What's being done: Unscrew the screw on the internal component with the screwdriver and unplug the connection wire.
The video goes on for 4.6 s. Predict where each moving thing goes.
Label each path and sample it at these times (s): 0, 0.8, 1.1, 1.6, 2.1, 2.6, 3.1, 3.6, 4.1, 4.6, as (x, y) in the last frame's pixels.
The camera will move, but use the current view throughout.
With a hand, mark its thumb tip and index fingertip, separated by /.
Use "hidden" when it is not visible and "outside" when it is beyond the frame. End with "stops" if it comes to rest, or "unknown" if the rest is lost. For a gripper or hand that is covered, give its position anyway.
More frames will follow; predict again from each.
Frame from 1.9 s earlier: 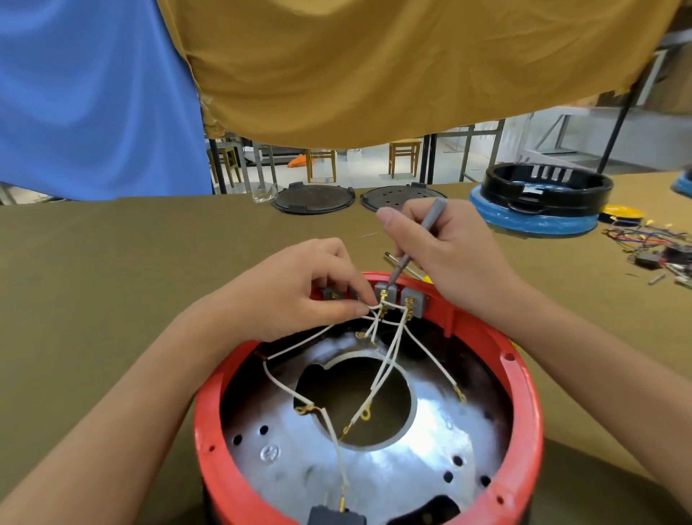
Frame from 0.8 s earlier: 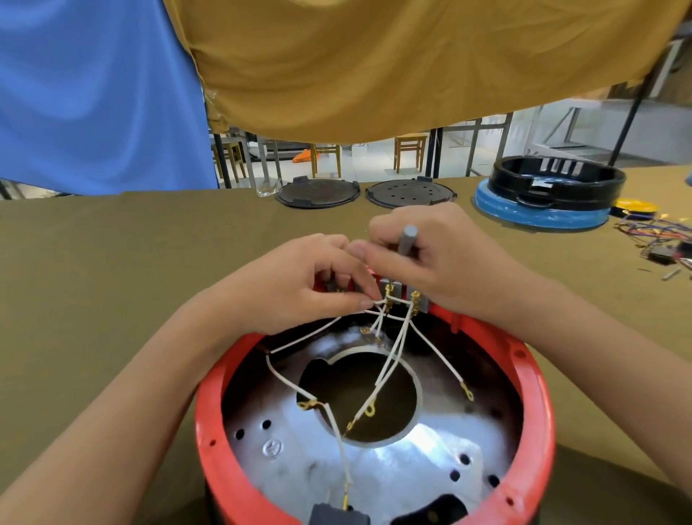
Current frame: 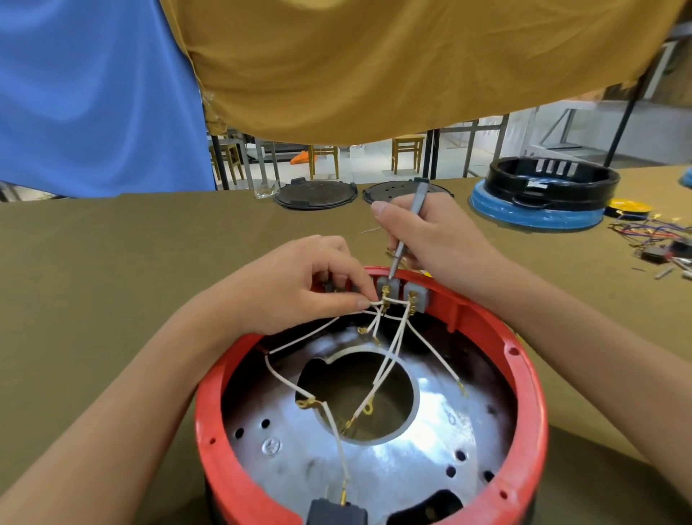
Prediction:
red round cooker housing: (370, 407) (370, 407) (370, 407) (370, 407) (370, 407) (370, 407) (370, 407) (347, 415) (345, 422) (350, 423)
small gray screwdriver: (408, 228) (414, 233) (400, 232) (414, 232) (406, 239) (405, 241) (423, 233) (411, 245) (413, 247) (407, 248)
white wire harness with brass terminals: (397, 338) (398, 338) (397, 338) (397, 340) (397, 339) (396, 340) (397, 339) (370, 340) (366, 346) (367, 347)
left hand: (373, 306)/(381, 301) (376, 309)/(389, 300) (373, 305)/(383, 303) (372, 305)/(383, 302) (370, 305)/(382, 302) (369, 308)/(380, 306) (375, 309)/(384, 304) (359, 314)/(360, 296) (358, 318)/(368, 308) (364, 319)/(368, 311)
right hand: (373, 201)/(396, 246) (374, 207)/(400, 249) (367, 209)/(389, 243) (383, 199)/(397, 245) (375, 204)/(392, 249) (371, 210)/(390, 256) (388, 198)/(411, 235) (393, 196)/(404, 248) (378, 214)/(405, 250) (378, 210)/(411, 248)

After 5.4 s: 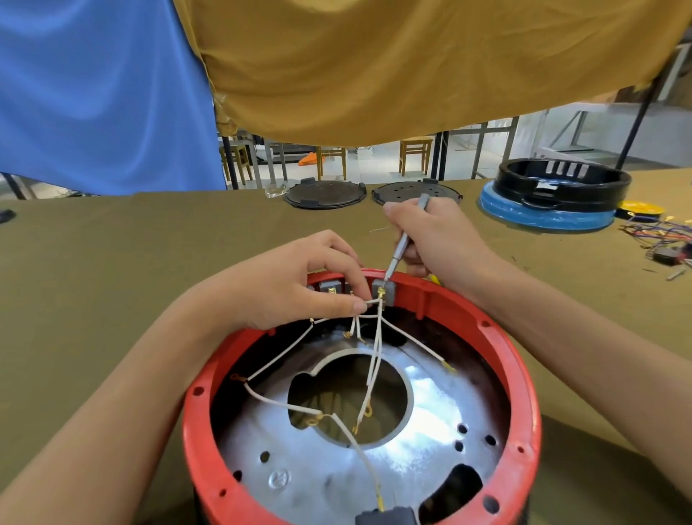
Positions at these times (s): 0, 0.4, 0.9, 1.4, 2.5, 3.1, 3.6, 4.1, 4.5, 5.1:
right hand: (386, 202)/(399, 232) (377, 194)/(411, 237) (368, 202)/(409, 242) (369, 195)/(397, 237) (378, 200)/(392, 236) (382, 194)/(400, 241) (380, 200)/(396, 237) (382, 194)/(400, 238) (373, 209)/(393, 239) (384, 191)/(407, 237)

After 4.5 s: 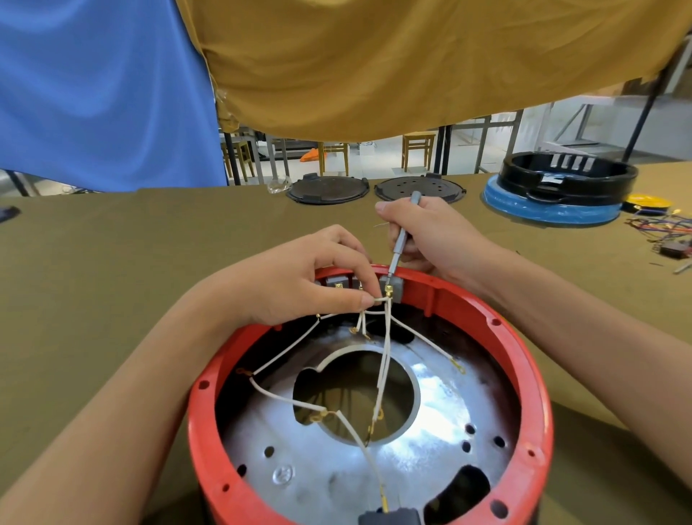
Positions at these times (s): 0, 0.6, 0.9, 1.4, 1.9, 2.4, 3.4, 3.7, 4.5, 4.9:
small gray screwdriver: (403, 234) (414, 230) (413, 228) (412, 231) (416, 236) (403, 248) (405, 225) (399, 242) (389, 235) (385, 235)
white wire harness with brass terminals: (387, 341) (386, 339) (387, 339) (386, 340) (386, 340) (362, 339) (381, 340) (370, 342) (375, 345) (376, 347)
left hand: (379, 303)/(386, 304) (380, 303)/(386, 303) (378, 305)/(387, 303) (380, 303)/(386, 303) (380, 305)/(385, 305) (381, 305)/(388, 305) (368, 308)/(355, 288) (368, 308)/(364, 304) (358, 310)/(351, 304) (353, 307)/(350, 305)
right hand: (377, 202)/(397, 233) (388, 183)/(411, 231) (386, 182)/(410, 229) (388, 197)/(404, 233) (395, 194)/(410, 236) (379, 210)/(393, 249) (378, 185)/(393, 231) (369, 200)/(389, 245) (365, 199)/(378, 242) (364, 205)/(375, 247)

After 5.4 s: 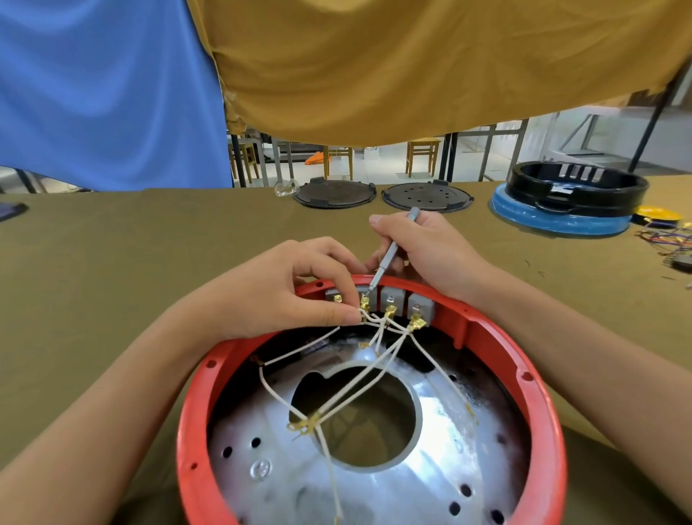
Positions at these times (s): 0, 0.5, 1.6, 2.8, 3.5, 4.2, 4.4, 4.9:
red round cooker housing: (369, 424) (369, 424) (362, 427) (350, 426) (346, 422) stops
small gray screwdriver: (394, 248) (398, 251) (398, 260) (410, 251) (401, 247) (407, 250) (409, 252) (404, 250)
white wire harness with brass terminals: (382, 358) (373, 367) (381, 367) (385, 380) (372, 385) (378, 384) (379, 386) (390, 389)
left hand: (368, 319)/(365, 316) (365, 324)/(361, 323) (329, 300)/(334, 293) (354, 320)/(376, 314) (357, 320)/(381, 325) (384, 302)/(374, 319) (377, 312)/(373, 326) (384, 315)/(381, 327)
right hand: (372, 214)/(384, 257) (375, 218)/(389, 264) (377, 223)/(390, 269) (388, 206)/(399, 255) (380, 213)/(391, 255) (386, 211)/(396, 256) (389, 210)/(402, 254) (379, 220)/(393, 256)

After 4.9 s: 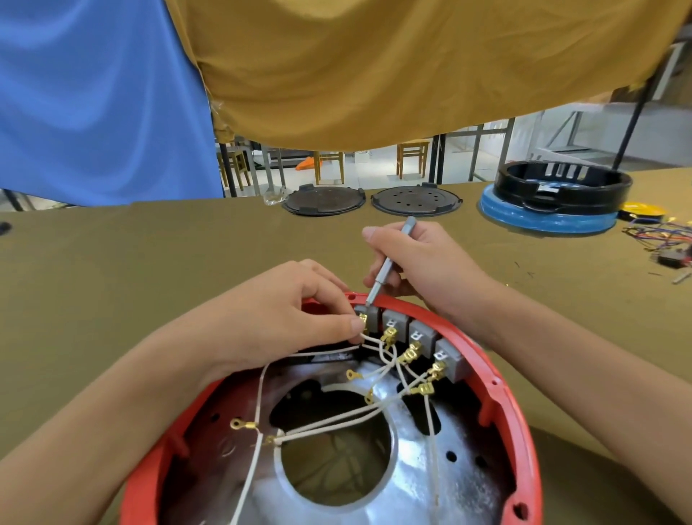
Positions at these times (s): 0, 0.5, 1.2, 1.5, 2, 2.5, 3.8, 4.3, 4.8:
red round cooker housing: (333, 446) (333, 446) (333, 446) (333, 446) (333, 446) (333, 446) (322, 442) (363, 404) (396, 401)
small gray screwdriver: (390, 260) (397, 257) (382, 259) (395, 259) (392, 263) (393, 262) (529, 207) (533, 233) (455, 200)
white wire harness with brass terminals: (381, 404) (383, 399) (387, 404) (363, 397) (372, 401) (391, 405) (492, 251) (518, 278) (517, 285)
left hand: (372, 327)/(370, 340) (369, 325)/(368, 340) (369, 346)/(382, 340) (358, 343)/(371, 340) (372, 347)/(371, 326) (374, 352)/(381, 343) (333, 305)/(351, 297) (320, 291)/(326, 283) (314, 286)/(340, 281)
right hand: (365, 229)/(380, 267) (377, 217)/(382, 268) (355, 231)/(373, 265) (373, 225)/(383, 267) (372, 227)/(381, 272) (374, 225)/(379, 272) (476, 238)/(493, 207) (510, 267)/(515, 248) (456, 203)/(439, 197)

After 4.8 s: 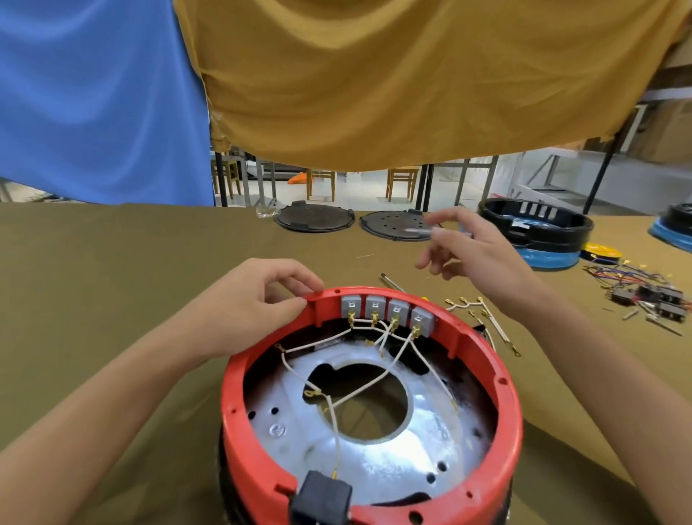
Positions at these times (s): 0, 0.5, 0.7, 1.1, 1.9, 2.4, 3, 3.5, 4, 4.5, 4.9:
red round cooker housing: (370, 409) (372, 417) (387, 432) stops
small gray screwdriver: (435, 231) (387, 278) (387, 281) (391, 282) (391, 290) (396, 291) (387, 280) (389, 282) (381, 286) (389, 279) (380, 284)
left hand: (301, 299)/(326, 295) (306, 317)/(339, 295) (314, 323)/(342, 300) (326, 341)/(344, 323) (338, 345)/(362, 339) (340, 341)/(358, 335) (338, 347)/(364, 339) (339, 340)/(359, 335) (337, 342)/(362, 338) (339, 341)/(358, 331) (339, 339)/(360, 330)
right hand: (435, 233)/(421, 226) (356, 267)/(365, 290) (358, 267)/(367, 295) (362, 268)/(376, 295) (357, 286)/(373, 306) (353, 289)/(371, 309) (355, 262)/(375, 296) (357, 264)/(376, 296) (351, 264)/(373, 301) (356, 262)/(373, 292) (347, 265)/(371, 300)

